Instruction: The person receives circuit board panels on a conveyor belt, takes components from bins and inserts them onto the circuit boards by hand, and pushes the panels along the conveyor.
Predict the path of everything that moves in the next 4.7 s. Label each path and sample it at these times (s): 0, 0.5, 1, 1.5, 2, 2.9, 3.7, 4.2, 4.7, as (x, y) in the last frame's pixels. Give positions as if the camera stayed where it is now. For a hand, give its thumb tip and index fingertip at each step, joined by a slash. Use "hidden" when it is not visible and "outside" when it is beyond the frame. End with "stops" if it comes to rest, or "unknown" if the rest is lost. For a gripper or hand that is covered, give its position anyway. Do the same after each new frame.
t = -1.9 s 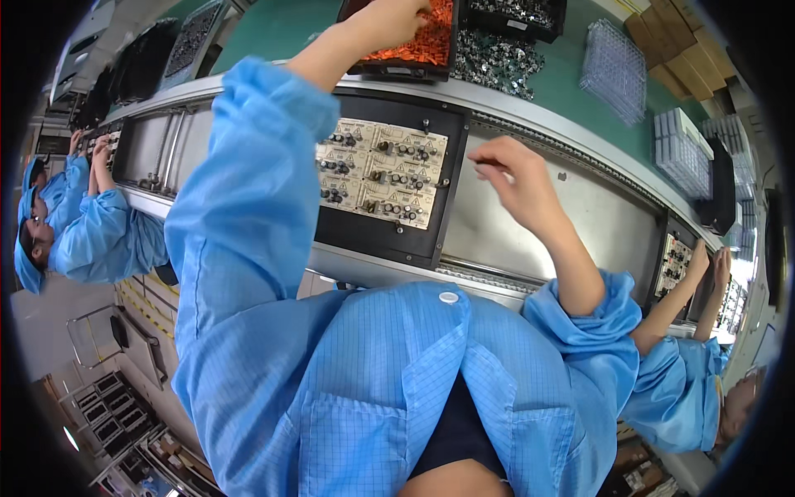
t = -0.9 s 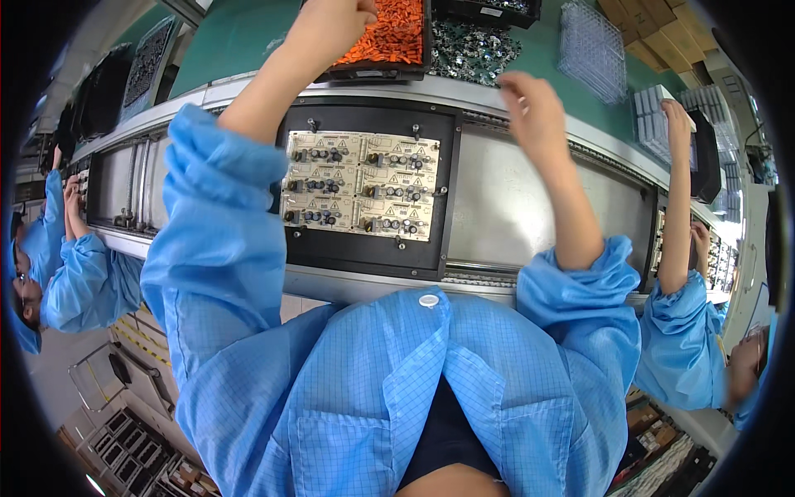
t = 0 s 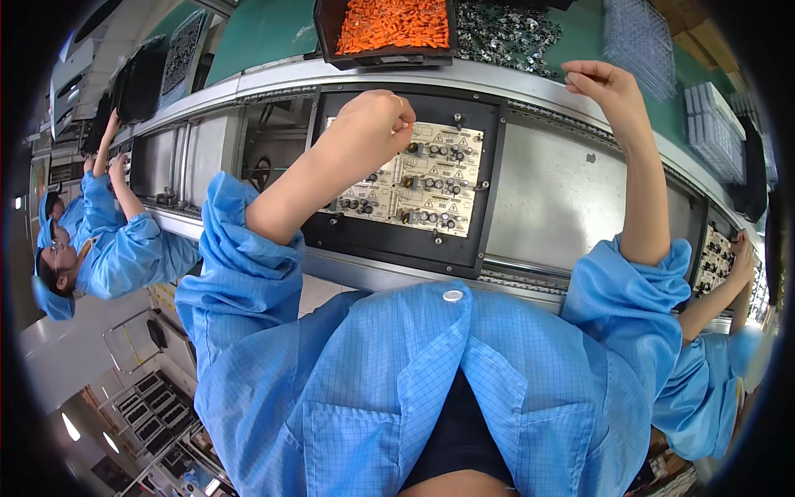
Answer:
orange capacitor: hidden hidden hidden hidden hidden (394, 130) (412, 155) (402, 160) (388, 168)
small dark metal component: (565, 77) (568, 121) (549, 148) (491, 166) (471, 148) hidden hidden hidden hidden
small dark metal component: hidden hidden hidden hidden hidden hidden (567, 116) (553, 131) (562, 129)
left hand: (404, 130)/(405, 123) (410, 131)/(409, 123) (409, 129)/(404, 125) (368, 24)/(354, 29) (355, 16)/(352, 21) (388, 134)/(396, 126) (407, 166)/(404, 160) (412, 164)/(411, 151) (140, 246)/(136, 212)
right hand: (573, 76)/(567, 67) (575, 123)/(571, 123) (557, 154)/(550, 148) (515, 177)/(498, 165) (488, 165)/(475, 144) (539, 68)/(534, 48) (577, 115)/(569, 100) (562, 134)/(554, 120) (572, 131)/(566, 116)

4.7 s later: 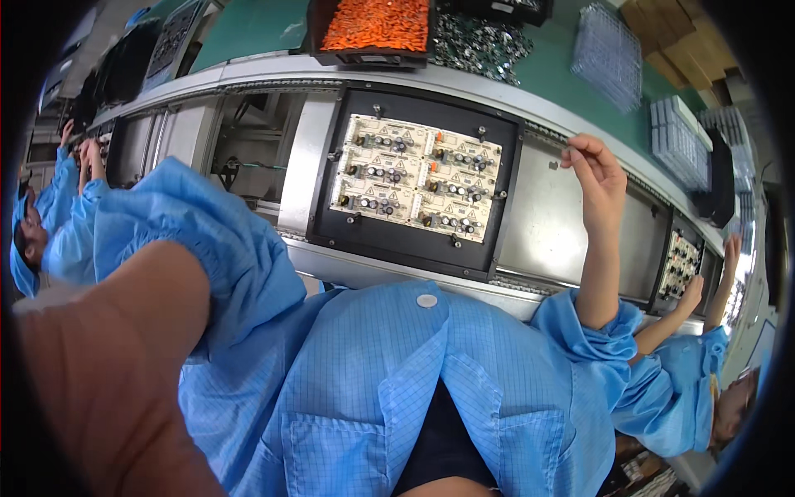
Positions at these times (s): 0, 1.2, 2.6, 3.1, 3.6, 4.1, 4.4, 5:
small dark metal component: (566, 150) (539, 147) (530, 151) hidden hidden hidden hidden hidden
right hand: (575, 153)/(571, 140) (547, 153)/(544, 144) (536, 156)/(532, 147) (541, 145)/(536, 135) (559, 153)/(552, 140) (524, 141)/(514, 127) (611, 97)/(593, 86) unknown

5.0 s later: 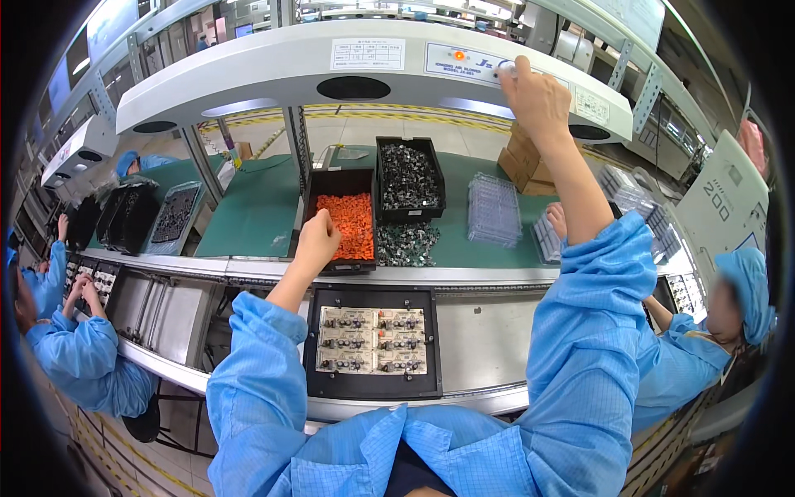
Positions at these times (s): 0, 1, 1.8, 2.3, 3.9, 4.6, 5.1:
left hand: (333, 229)/(328, 226) (292, 288)/(296, 283) (211, 431)/(225, 432) (325, 459)/(333, 456) (252, 383)/(246, 374) (280, 469)/(285, 456) (265, 466)/(273, 471)
right hand: (500, 74)/(517, 71) (453, 303)/(445, 299) (486, 302)/(476, 296) (477, 288)/(469, 272) (515, 295)/(510, 287) (295, 471)/(275, 471) (270, 376)/(265, 366)

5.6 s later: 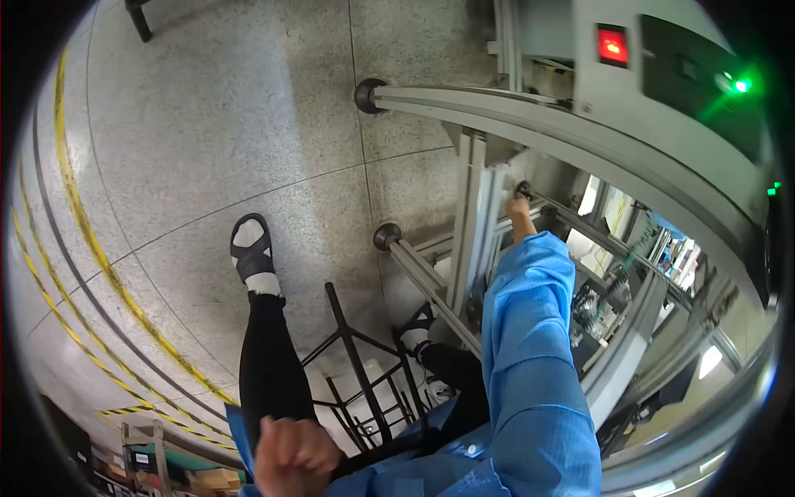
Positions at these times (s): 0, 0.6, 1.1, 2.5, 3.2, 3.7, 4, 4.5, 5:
left hand: (270, 422)/(289, 460) (191, 430)/(244, 464) (186, 433)/(232, 466) (272, 366)/(278, 347) (377, 475)/(381, 457) outside (587, 487)/(588, 478) (554, 475)/(554, 461) (580, 438)/(583, 430)
right hand: (499, 196)/(500, 198) (421, 192)/(423, 193) (424, 210)/(426, 211) (438, 111)/(433, 106) (584, 457)/(587, 451) (590, 422)/(590, 415) (564, 436)/(542, 442) (547, 462)/(553, 452) (543, 470)/(548, 466)

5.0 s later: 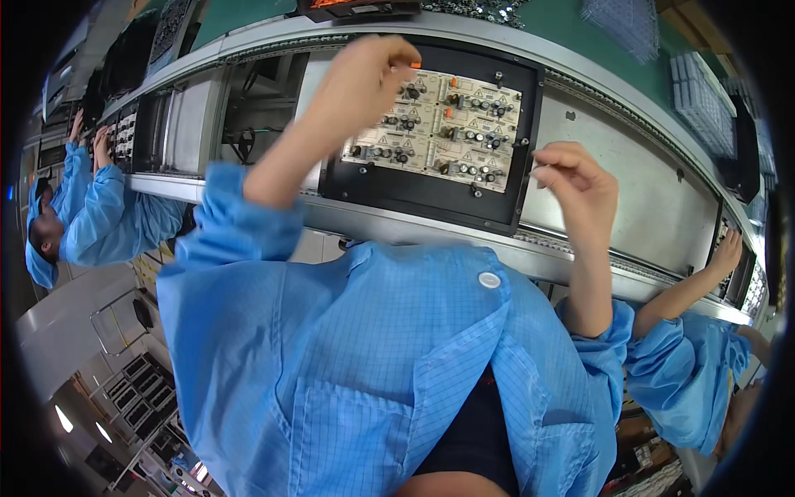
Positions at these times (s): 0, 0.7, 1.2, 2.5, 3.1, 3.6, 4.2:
orange capacitor: (415, 65) (417, 87) (419, 81) hidden hidden (438, 146) hidden
left hand: (417, 78)/(418, 63) (408, 56)/(409, 49) (413, 80)/(414, 71) (423, 73)/(420, 71) (402, 113)/(408, 112) (433, 153)/(434, 146) (436, 154)/(434, 144)
right hand: (538, 170)/(537, 154) (550, 144)/(537, 140) (547, 145)/(535, 140) (518, 165)/(506, 141) (509, 17)/(498, 3) (525, 11)/(520, 3) (563, 31)/(560, 29)

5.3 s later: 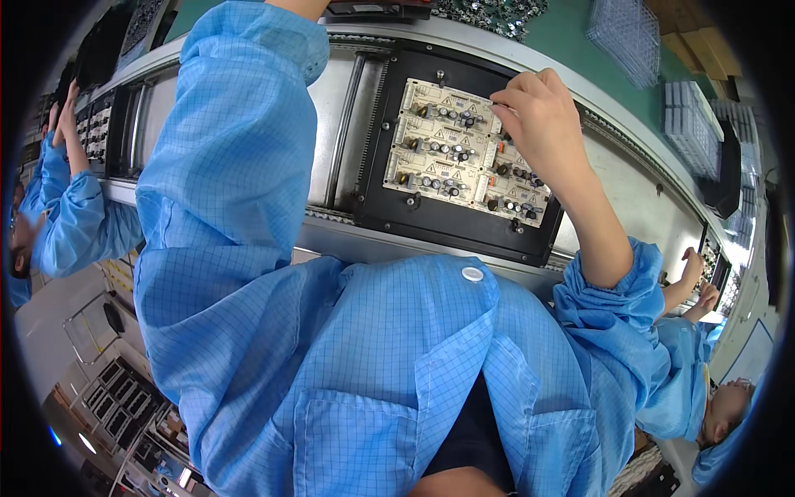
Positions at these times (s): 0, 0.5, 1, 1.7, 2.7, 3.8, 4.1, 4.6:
orange capacitor: hidden hidden hidden hidden hidden hidden (421, 73) (470, 74)
small dark metal component: hidden hidden hidden (553, 62) (512, 135) hidden hidden hidden
left hand: outside outside outside (416, 89)/(416, 81) (403, 16)/(393, 12) outside (412, 78)/(415, 70) (441, 79)/(442, 71)
right hand: (502, 108)/(501, 96) (499, 114)/(499, 106) (529, 27)/(525, 12) (561, 68)/(552, 54) (528, 145)/(530, 134) (511, 70)/(507, 58) (486, 19)/(482, 13) (541, 68)/(536, 56)

